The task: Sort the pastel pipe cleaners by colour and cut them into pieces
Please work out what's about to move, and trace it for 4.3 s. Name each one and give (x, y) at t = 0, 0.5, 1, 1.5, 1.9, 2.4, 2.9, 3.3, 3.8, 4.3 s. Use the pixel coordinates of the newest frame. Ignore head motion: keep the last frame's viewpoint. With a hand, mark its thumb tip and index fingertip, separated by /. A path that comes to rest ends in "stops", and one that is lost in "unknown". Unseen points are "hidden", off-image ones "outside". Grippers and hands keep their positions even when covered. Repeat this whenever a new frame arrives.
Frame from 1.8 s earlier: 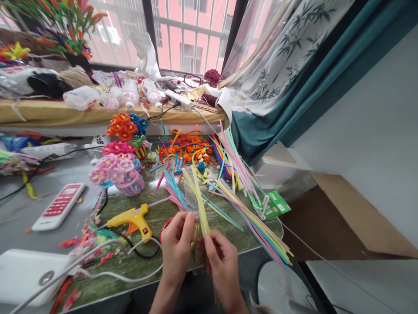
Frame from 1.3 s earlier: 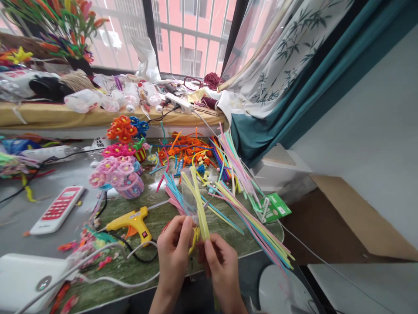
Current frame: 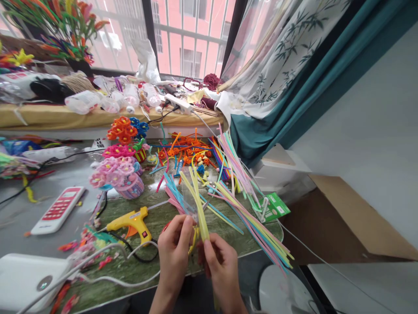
bunch of yellow pipe cleaners: (202, 225) (203, 225) (203, 225) (203, 225) (203, 226) (204, 225) (204, 225) (211, 226) (245, 219) (213, 221)
clear plastic ruler: (189, 201) (189, 201) (189, 202) (189, 202) (188, 201) (189, 200) (189, 200) (189, 201) (217, 214) hidden
left hand: (193, 219)/(195, 230) (192, 219)/(194, 230) (191, 219)/(193, 228) (191, 219)/(193, 228) (191, 218)/(194, 227) (191, 218)/(194, 227) (191, 218)/(194, 227) (191, 221)/(194, 229) (220, 226)/(223, 234) (227, 225)/(224, 233)
right hand: (204, 239)/(199, 256) (204, 240)/(198, 252) (203, 239)/(200, 254) (203, 239)/(199, 255) (204, 240)/(200, 256) (205, 239)/(200, 254) (205, 237)/(201, 252) (211, 234)/(205, 248) (244, 228)/(237, 235) (221, 234)/(219, 253)

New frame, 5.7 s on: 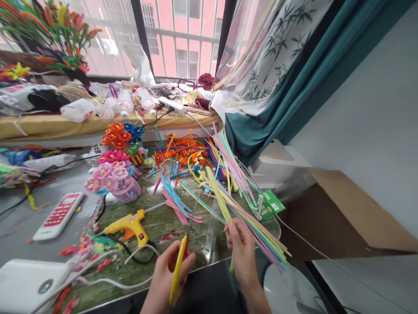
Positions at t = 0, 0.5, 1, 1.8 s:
bunch of yellow pipe cleaners: (226, 214) (220, 210) (202, 213) (185, 209)
red and yellow scissors: (181, 258) (186, 246) (184, 250) (175, 240)
left hand: (195, 252)/(189, 260) (199, 268)/(188, 239) (195, 265)/(186, 269) (186, 251)/(174, 269)
right hand: (230, 223)/(227, 235) (225, 217)/(221, 231) (207, 222)/(209, 236) (193, 217)/(200, 228)

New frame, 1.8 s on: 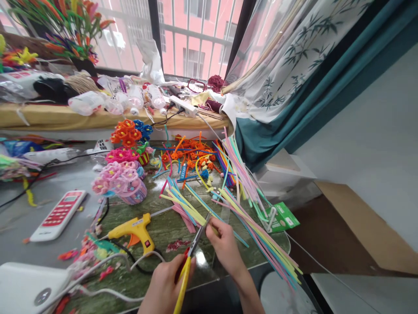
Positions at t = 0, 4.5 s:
bunch of yellow pipe cleaners: (197, 216) (176, 215)
left hand: (198, 263)/(185, 283) (183, 261)/(185, 262)
right hand: (206, 226)/(214, 239) (221, 205)/(218, 208)

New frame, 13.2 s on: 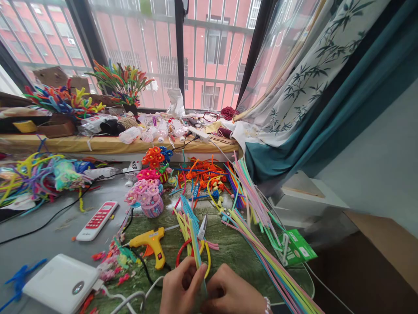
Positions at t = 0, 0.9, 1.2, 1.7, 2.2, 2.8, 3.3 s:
bunch of mint green pipe cleaners: (199, 260) (197, 267) (198, 266) (199, 265) (200, 268) (201, 271) (205, 274)
left hand: (206, 266)/(200, 283) (205, 264)/(194, 286) (205, 261)/(196, 279) (203, 261)/(193, 282) (203, 256)/(193, 278) (202, 252)/(195, 269) (205, 251)/(194, 271)
right hand: outside/(222, 313) (199, 305)/outside (195, 289)/(207, 308) (197, 286)/(205, 305) (198, 286)/(217, 305) (204, 297)/(217, 311) (205, 301)/outside

